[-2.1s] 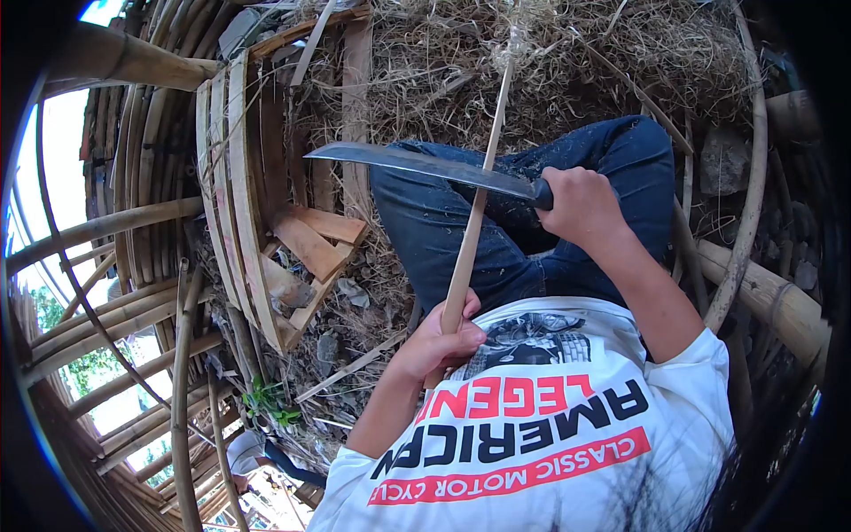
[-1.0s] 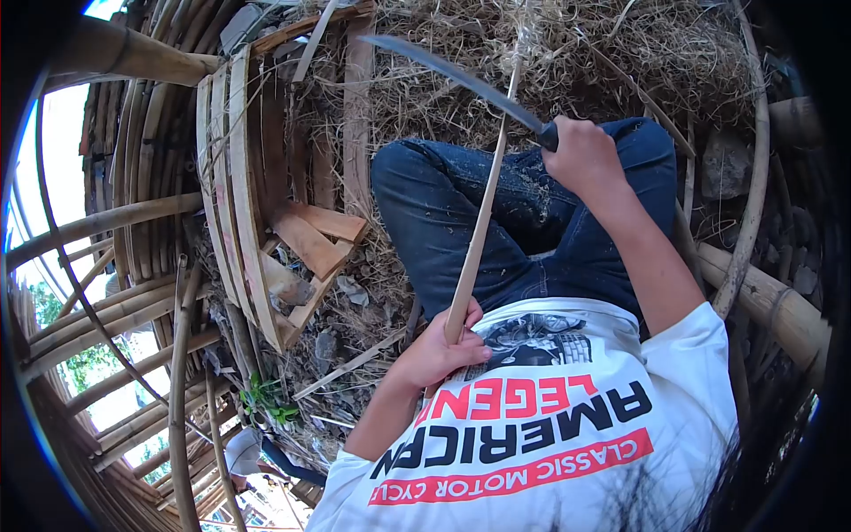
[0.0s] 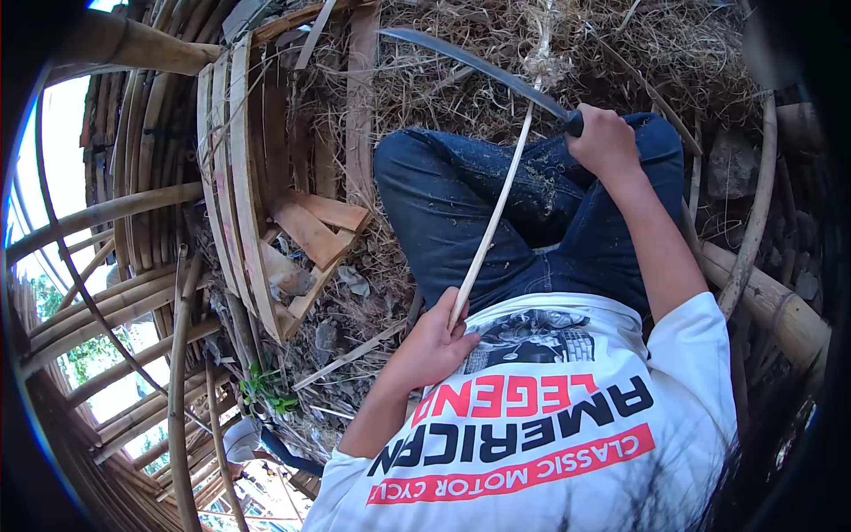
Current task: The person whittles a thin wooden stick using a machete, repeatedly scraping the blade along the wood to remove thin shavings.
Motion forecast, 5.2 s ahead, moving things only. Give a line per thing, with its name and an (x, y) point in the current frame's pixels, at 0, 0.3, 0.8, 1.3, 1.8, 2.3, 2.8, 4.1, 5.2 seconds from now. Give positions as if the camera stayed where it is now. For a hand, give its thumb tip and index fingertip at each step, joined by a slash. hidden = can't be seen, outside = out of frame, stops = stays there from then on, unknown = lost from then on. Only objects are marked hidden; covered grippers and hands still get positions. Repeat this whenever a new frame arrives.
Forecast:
machete with black handle: (503, 77) (476, 107) (489, 96) (475, 160) (461, 134) (453, 149) (477, 121) (502, 99) (514, 64)
thin pale bamboo stick: (512, 173) (500, 166) (513, 169) (503, 161) (478, 132) (479, 134) (490, 120) (509, 122) (516, 102)
left hand: (478, 334)/(467, 315) (477, 354)/(463, 331) (480, 337)/(462, 329) (483, 313)/(464, 310) (473, 302)/(458, 299) (476, 314)/(463, 315) (472, 314)/(465, 317) (466, 311)/(462, 317) (465, 312)/(458, 320)
right hand: (570, 126)/(581, 121) (567, 138)/(577, 128) (572, 145)/(583, 136) (548, 229)/(557, 216) (534, 210)/(551, 212) (542, 210)/(553, 207) (565, 186)/(574, 186) (578, 158)/(588, 154) (582, 134)/(592, 133)

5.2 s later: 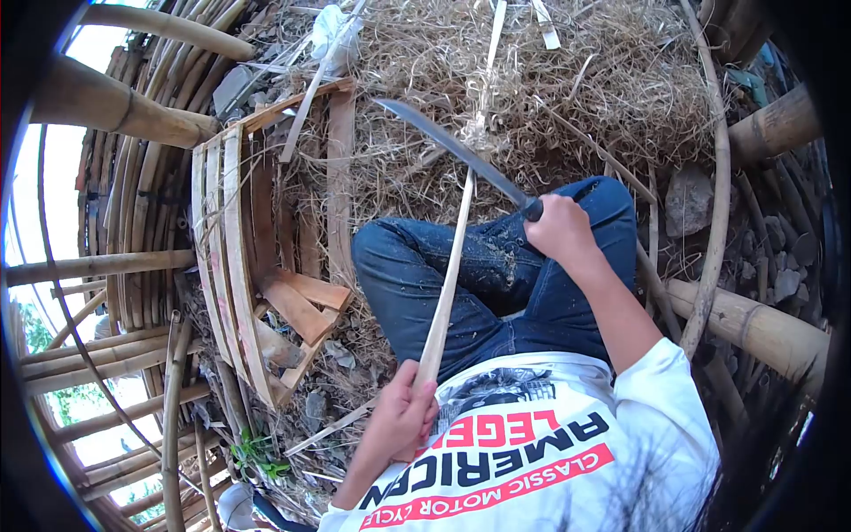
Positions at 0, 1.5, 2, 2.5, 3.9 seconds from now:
machete with black handle: (468, 157) (459, 197) (421, 220) (436, 208) (433, 227)
thin pale bamboo stick: (467, 199) (445, 237) (449, 232) (451, 234) (455, 207)
left hand: (434, 380)/(428, 387) (419, 377)/(409, 377) (419, 384)/(409, 383) (419, 386)/(410, 385) (431, 371)/(419, 365)
right hand: (531, 214)/(541, 211) (534, 253)/(544, 241) (507, 255)/(517, 243) (515, 235)/(524, 224) (489, 289)/(503, 282)

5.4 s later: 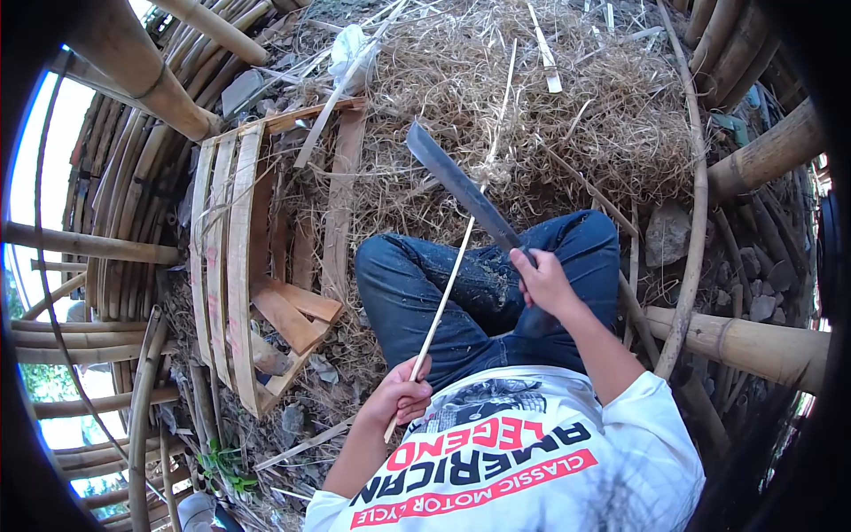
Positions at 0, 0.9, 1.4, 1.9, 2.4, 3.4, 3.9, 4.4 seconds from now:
machete with black handle: (481, 209) (463, 229) (472, 234) (469, 238) (478, 246) (460, 275) (491, 236) (461, 263)
thin pale bamboo stick: (471, 226) (467, 223) (468, 228) (464, 231) (466, 231) (457, 239) stops
left hand: (429, 385)/(416, 375) (423, 378)/(411, 368) (430, 374)/(417, 363) (427, 374)/(416, 362) (435, 386)/(425, 367) (403, 368)/(397, 374) (401, 358)/(395, 367) (405, 353)/(399, 363)
right hand: (512, 248)/(516, 269) (503, 274)/(509, 294) (508, 275)/(510, 296) (510, 286)/(513, 305) (519, 287)/(522, 306) (501, 307)/(510, 326) (520, 277)/(522, 296) (511, 288)/(516, 309)

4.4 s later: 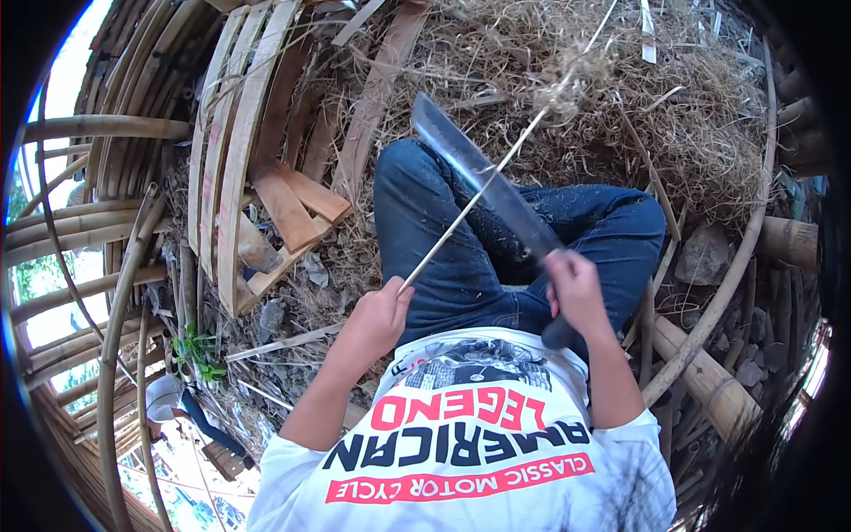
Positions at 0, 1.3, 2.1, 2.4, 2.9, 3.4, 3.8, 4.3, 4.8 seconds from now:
machete with black handle: (503, 199) (512, 198) (500, 207) (495, 210) (497, 208) (489, 218) (490, 214) (489, 224) (483, 221)
thin pale bamboo stick: (500, 168) (490, 165) (492, 159) (489, 161) (490, 162) (486, 163) (484, 164) (482, 169) (475, 170)
left hand: (410, 285)/(400, 295) (408, 271)/(399, 281) (406, 267)/(396, 274) stops
right hand: (551, 249)/(547, 273) (544, 253)/(534, 278) (538, 266)/(541, 279) (536, 267)/(534, 284) (540, 261)/(536, 289) (535, 272)/(542, 294) (538, 258)/(535, 294) (539, 276)/(553, 300) (533, 261)/(536, 296)

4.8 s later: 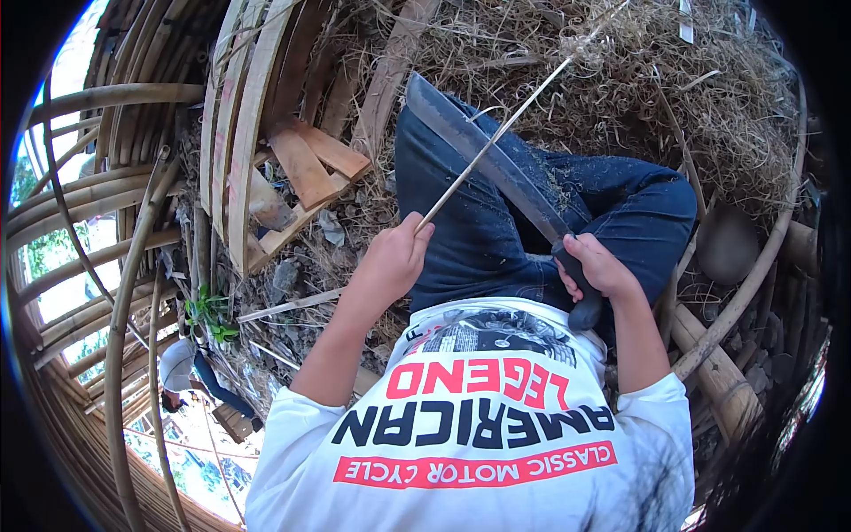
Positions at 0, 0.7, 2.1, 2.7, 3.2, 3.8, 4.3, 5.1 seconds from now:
machete with black handle: (512, 182) (512, 173) (525, 171) (538, 168) (580, 234) (446, 160) (439, 157) (493, 167)
thin pale bamboo stick: (507, 126) (506, 126) (519, 124) (520, 118) (536, 125) (560, 142) (553, 146) (548, 178)
left hand: (428, 223)/(416, 232) (444, 221)/(440, 239) (468, 215)/(473, 239) (448, 214)/(442, 222) (465, 252)/(456, 255) (486, 254)/(479, 247) (497, 251)/(492, 249) (499, 259)/(488, 262)
right hand: (564, 229)/(564, 267) (563, 222)/(556, 264) (572, 223)/(564, 268) (566, 247)/(568, 260) (565, 269)/(588, 245) (527, 243)/(539, 237) (522, 245)/(534, 238) (582, 240)/(591, 233)

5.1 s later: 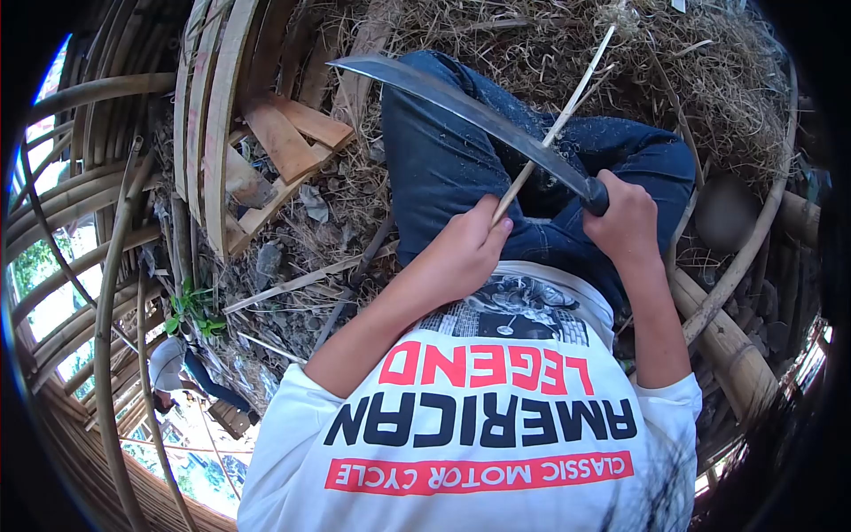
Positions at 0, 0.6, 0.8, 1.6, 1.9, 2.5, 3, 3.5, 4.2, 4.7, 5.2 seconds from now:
machete with black handle: (492, 122) (513, 122) (499, 104) (497, 98) (499, 102) (498, 105) (454, 139) (478, 118) (525, 89) (501, 106) (544, 102)
thin pale bamboo stick: (556, 129) (552, 135) (540, 120) (548, 128) (549, 135) (553, 134) (544, 127) (551, 137) (541, 130) (553, 131) (554, 126)
left hand: (507, 217)/(494, 221) (499, 221)/(493, 229) (496, 221)/(493, 230) (503, 217)/(509, 206) (503, 225)/(513, 208) (503, 227)/(512, 209) (513, 203)/(518, 226) (519, 227)/(524, 243) (501, 217)/(507, 221) (491, 222)/(482, 212) (490, 216)/(481, 211)
right hand: (589, 197)/(598, 190) (606, 196)/(614, 192) (592, 193)/(602, 188) (578, 192)/(590, 183) (589, 182)/(602, 174) (592, 174)/(600, 166) (546, 205)/(555, 197) (568, 194)/(578, 186) (581, 165)/(590, 157) (565, 193)/(571, 188) (577, 171)/(582, 173)

